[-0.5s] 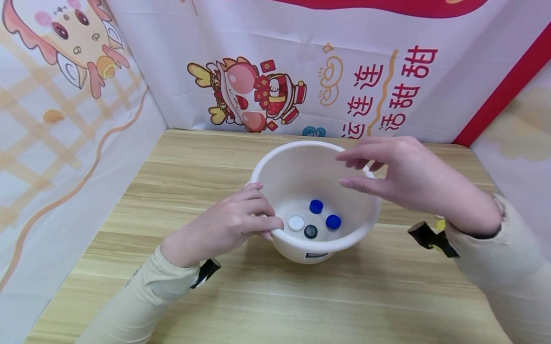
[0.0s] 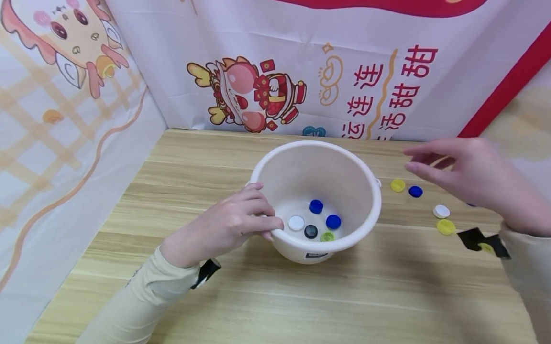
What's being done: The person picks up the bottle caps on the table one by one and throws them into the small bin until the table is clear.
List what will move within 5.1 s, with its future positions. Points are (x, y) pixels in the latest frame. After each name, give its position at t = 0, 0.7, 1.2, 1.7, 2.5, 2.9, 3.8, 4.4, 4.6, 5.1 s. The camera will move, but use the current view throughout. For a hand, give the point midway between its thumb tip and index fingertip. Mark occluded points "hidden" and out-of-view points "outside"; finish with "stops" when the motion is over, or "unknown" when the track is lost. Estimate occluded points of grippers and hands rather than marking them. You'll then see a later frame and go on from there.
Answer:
yellow bottle cap: (446, 226) (446, 226) (442, 225) (441, 231) (437, 232) (431, 221) (390, 170) (342, 159) (330, 159) (322, 161)
right hand: (401, 164) (445, 211) (443, 226) (435, 229) (428, 232) (422, 220) (382, 171) (333, 162) (321, 161) (311, 166)

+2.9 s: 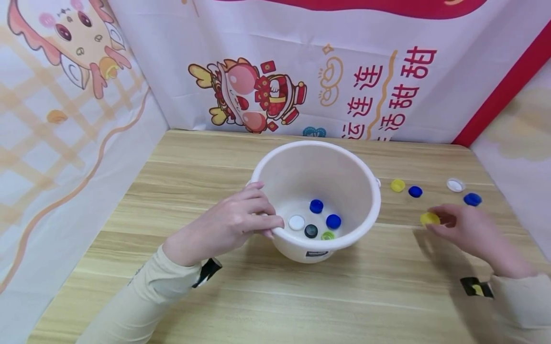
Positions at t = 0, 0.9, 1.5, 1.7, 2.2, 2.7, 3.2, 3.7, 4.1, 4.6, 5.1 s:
yellow bottle cap: (430, 220) (388, 169) (342, 158) (330, 158) (321, 161) (299, 232) stops
right hand: (422, 220) (381, 171) (333, 161) (321, 161) (311, 165) (310, 174) (360, 169) (430, 186) (460, 202) (482, 220) (489, 236)

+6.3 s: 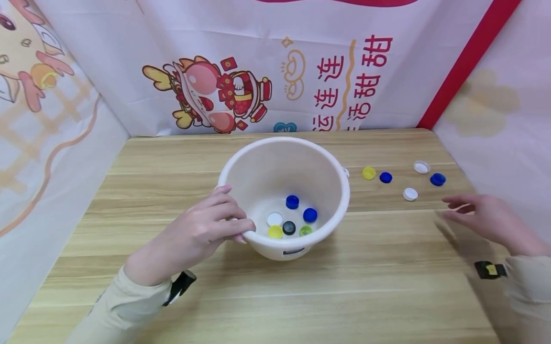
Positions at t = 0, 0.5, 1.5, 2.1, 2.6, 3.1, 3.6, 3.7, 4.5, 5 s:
small white bottle cap: (411, 194) (411, 194) (414, 187) (412, 153) (392, 136) (351, 128) (304, 137) (297, 139) (273, 185) (258, 214)
right hand: (435, 206) (411, 195) (403, 186) (400, 157) (379, 138) (337, 134) (293, 143) (287, 146) (269, 153) (311, 131)

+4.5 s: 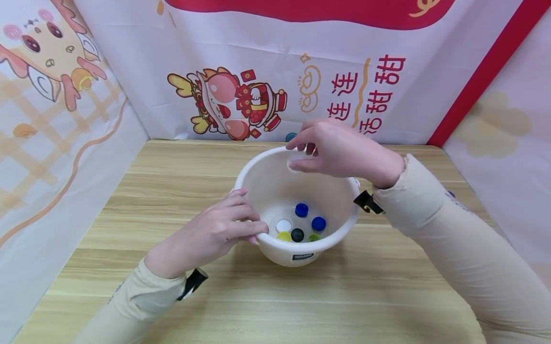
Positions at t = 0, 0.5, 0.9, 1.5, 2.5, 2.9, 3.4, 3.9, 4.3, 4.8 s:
small white bottle cap: (287, 191) (271, 217) stops
large blue bottle cap: (446, 195) (446, 195) (446, 195) (446, 195) (446, 194) (448, 193) (447, 194) (454, 194) (451, 172) (414, 148)
right hand: (286, 160) (326, 141) (388, 142) (434, 163) (439, 194) (438, 196) (439, 196) (444, 194) (438, 172) (403, 149)

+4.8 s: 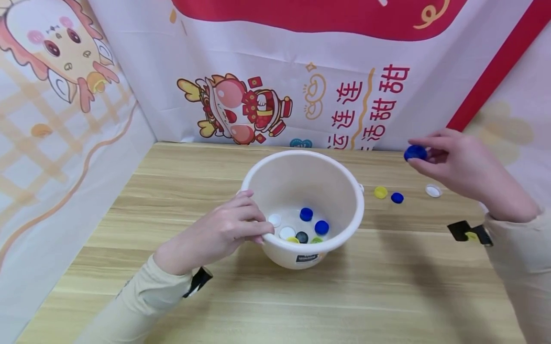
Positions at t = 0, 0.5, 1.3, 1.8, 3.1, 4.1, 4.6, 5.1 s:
large blue bottle cap: (416, 154) (372, 143) (317, 151) (307, 154) (293, 221) stops
right hand: (406, 155) (360, 146) (304, 156) (296, 159) (398, 160) (424, 188) stops

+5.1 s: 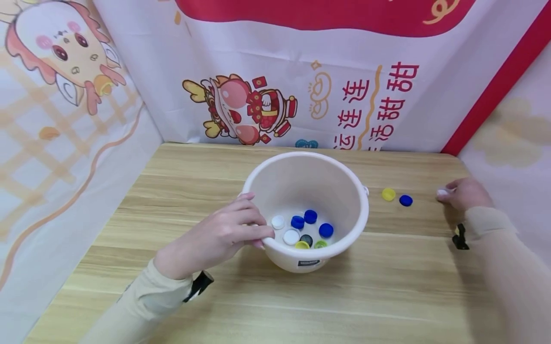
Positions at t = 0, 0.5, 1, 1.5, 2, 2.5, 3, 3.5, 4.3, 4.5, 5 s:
wide translucent white bottle cap: (444, 194) (442, 181) (431, 163) (396, 160) (352, 166) (317, 171) (310, 174) (284, 232) stops
right hand: (438, 192) (432, 179) (419, 163) (385, 162) (340, 169) (305, 175) (298, 178) (303, 175) (398, 171) (401, 189) (397, 204)

